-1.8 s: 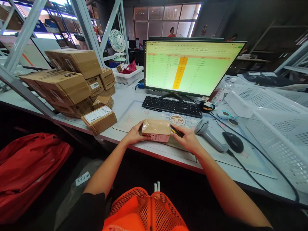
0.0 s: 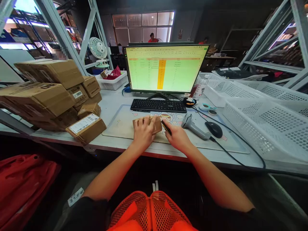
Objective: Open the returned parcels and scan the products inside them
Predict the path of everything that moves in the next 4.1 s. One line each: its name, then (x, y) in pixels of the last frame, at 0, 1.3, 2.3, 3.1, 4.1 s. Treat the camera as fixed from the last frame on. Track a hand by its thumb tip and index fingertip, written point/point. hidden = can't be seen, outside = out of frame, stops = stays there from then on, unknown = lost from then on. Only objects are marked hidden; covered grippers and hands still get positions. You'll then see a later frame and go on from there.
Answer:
small cardboard box with pink label: (152, 126) (151, 134) (148, 128) stops
left hand: (154, 131)/(156, 115) (148, 140)/(146, 120) (145, 130)/(146, 126) (144, 125)/(147, 121) (144, 126)/(149, 125)
right hand: (166, 132)/(162, 118) (166, 134)/(153, 127) (151, 124)/(149, 117) (149, 112)/(152, 119) (149, 113)/(152, 120)

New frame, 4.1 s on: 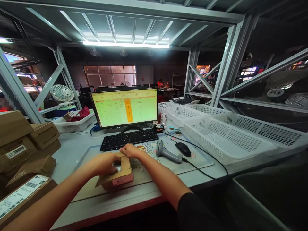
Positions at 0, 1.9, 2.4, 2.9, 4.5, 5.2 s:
round white tin with blue label: hidden hidden hidden (109, 175) (105, 167) (112, 163)
right hand: (120, 150)/(124, 157) outside unknown

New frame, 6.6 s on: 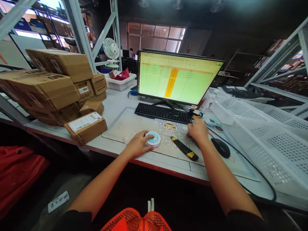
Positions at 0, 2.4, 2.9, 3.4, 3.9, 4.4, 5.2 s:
cardboard box with white shipping label: (87, 128) (87, 128) (89, 126) (116, 135) (145, 133) (144, 132) (140, 129)
grey barcode scanner: (195, 119) (201, 141) (201, 141) (196, 143) (191, 145) (183, 151) hidden

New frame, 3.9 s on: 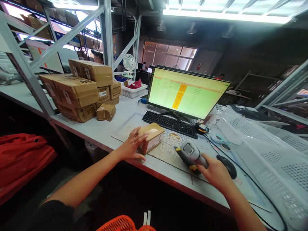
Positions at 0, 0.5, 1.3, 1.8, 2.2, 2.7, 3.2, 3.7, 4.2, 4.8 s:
cardboard box with white shipping label: (151, 138) (149, 137) (147, 134) (148, 134) (154, 142) (153, 143) (148, 132) (146, 133) (144, 133) (151, 141)
black and yellow utility knife: (188, 162) (188, 162) (188, 162) (188, 162) (183, 152) (180, 153) (184, 162) (164, 136) (160, 146) (161, 134)
grey barcode scanner: (194, 157) (186, 161) hidden hidden (203, 154) stops
left hand: (145, 158)/(148, 136) (147, 144)/(136, 126) (143, 141)/(135, 123) (143, 141)/(135, 125) (144, 151)/(143, 130) (143, 151)/(143, 131) (142, 141)/(137, 123) (147, 139)/(152, 125) (145, 139)/(147, 124) (145, 147)/(143, 127)
right hand: (197, 162)/(195, 155) (194, 170)/(188, 159) (183, 135)/(184, 136) (176, 131)/(180, 134) (181, 151)/(178, 149) (171, 140)/(173, 147) (176, 148)/(176, 155) (162, 138)/(161, 128) (161, 149)/(159, 141) (160, 136)/(154, 131)

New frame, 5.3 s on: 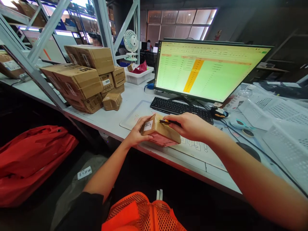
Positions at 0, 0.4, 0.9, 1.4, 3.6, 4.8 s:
cardboard box with white shipping label: (161, 131) (159, 130) (154, 132) (155, 130) hidden (277, 167)
black and yellow utility knife: (171, 123) (192, 136) (189, 141) (196, 149) stops
left hand: (153, 139)/(151, 116) (147, 135)/(146, 116) (151, 133)/(153, 124) (149, 135)/(153, 131) (136, 117)/(134, 118) unknown
right hand: (170, 124)/(163, 120) (191, 136)/(186, 135) (185, 139)/(183, 133) (163, 122)/(159, 123) unknown

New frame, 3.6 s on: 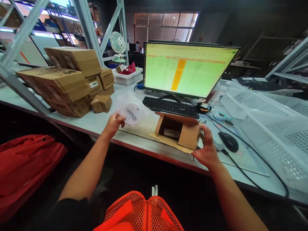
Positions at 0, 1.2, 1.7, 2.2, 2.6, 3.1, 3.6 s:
clear plastic wrap bag: (129, 108) hidden hidden hidden (135, 117) (133, 115) (135, 116)
round white tin with lettering: (132, 114) hidden hidden hidden (137, 121) stops

